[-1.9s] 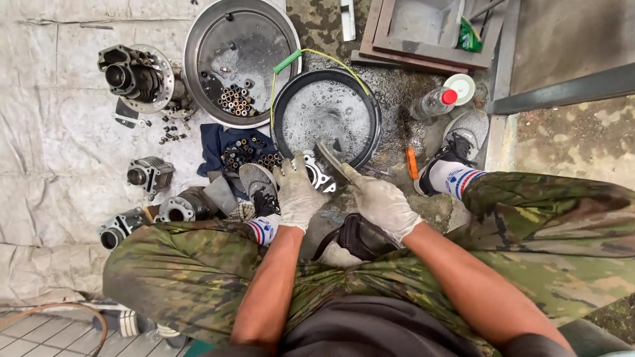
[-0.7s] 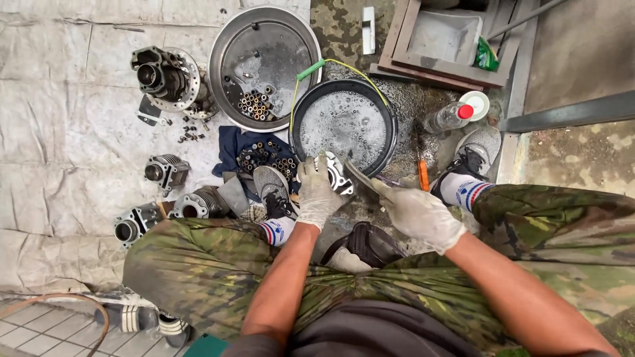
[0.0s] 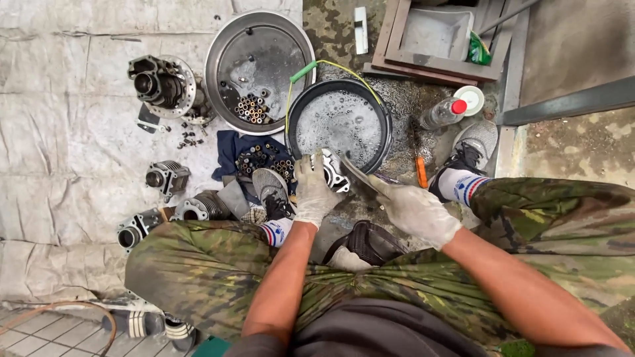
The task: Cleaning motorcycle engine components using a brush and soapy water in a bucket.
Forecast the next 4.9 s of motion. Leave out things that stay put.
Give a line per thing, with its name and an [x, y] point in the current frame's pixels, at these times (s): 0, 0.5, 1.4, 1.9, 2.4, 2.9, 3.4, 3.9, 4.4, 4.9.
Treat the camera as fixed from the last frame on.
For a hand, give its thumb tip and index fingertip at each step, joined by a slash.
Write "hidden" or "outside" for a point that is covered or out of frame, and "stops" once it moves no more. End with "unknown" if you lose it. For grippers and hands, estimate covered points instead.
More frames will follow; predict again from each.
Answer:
wire scrub brush: [361, 176] [357, 153] [353, 165] [367, 180] [352, 164] [365, 178] [353, 162] [361, 160] [362, 167] [359, 157]
right hand: [378, 198]/[371, 186] [371, 177]/[365, 159] [372, 191]/[364, 172] [385, 205]/[381, 192] [365, 188]/[362, 173] [388, 207]/[377, 184] [366, 191]/[360, 169] [370, 185]/[366, 170] [374, 191]/[370, 172] [370, 182]/[366, 166]

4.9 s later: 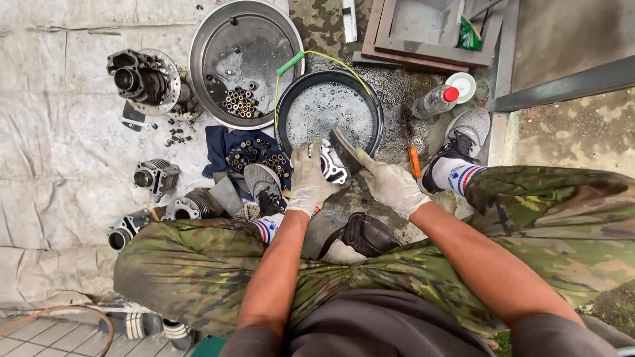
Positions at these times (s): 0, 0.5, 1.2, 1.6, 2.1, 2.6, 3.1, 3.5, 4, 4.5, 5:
silver engine cylinder part: [332, 164] [332, 168] [324, 169] [320, 169] [320, 168] [321, 170] [321, 169] stops
wire scrub brush: [350, 150] [357, 160] [344, 154] [346, 162] [332, 151] [339, 161] [337, 156] [334, 146] [326, 141] [333, 150] [353, 158]
left hand: [338, 187]/[316, 143] [338, 192]/[321, 146] [331, 193]/[309, 149] [332, 189]/[303, 145] [328, 193]/[305, 149] [327, 193]/[306, 151] [325, 194]/[309, 146] [328, 191]/[307, 145] [327, 191]/[307, 147] [325, 192]/[303, 145] [326, 187]/[307, 142]
right hand: [363, 175]/[358, 158] [373, 187]/[365, 167] [352, 179]/[349, 158] [358, 190]/[355, 169] [345, 177]/[339, 157] [354, 185]/[342, 162] [351, 178]/[344, 155] [350, 183]/[344, 160] [337, 171]/[333, 148] [344, 177]/[340, 155] [375, 181]/[365, 161]

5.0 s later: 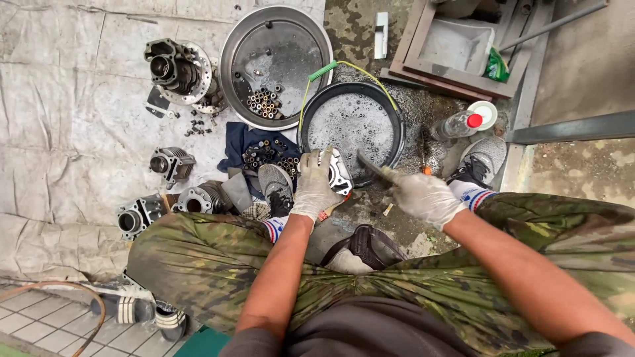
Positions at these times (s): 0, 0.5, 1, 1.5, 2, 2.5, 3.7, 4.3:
silver engine cylinder part: [337, 173] [344, 154] [358, 137] [353, 136] [353, 154] [358, 161] [337, 169] [339, 172]
wire scrub brush: [376, 170] [416, 93] [448, 68] [432, 71] [423, 94] [433, 101] [367, 149] [365, 164]
left hand: [341, 195]/[329, 149] [352, 178]/[331, 133] [362, 159]/[350, 113] [359, 159]/[336, 118] [360, 179]/[334, 130] [373, 157]/[353, 138] [341, 193]/[319, 146] [349, 198]/[332, 146]
right hand: [395, 195]/[386, 174] [450, 140]/[436, 109] [478, 130]/[476, 81] [492, 140]/[461, 85] [465, 146]/[442, 102] [467, 149]/[460, 108] [385, 174]/[377, 157] [383, 197]/[380, 169]

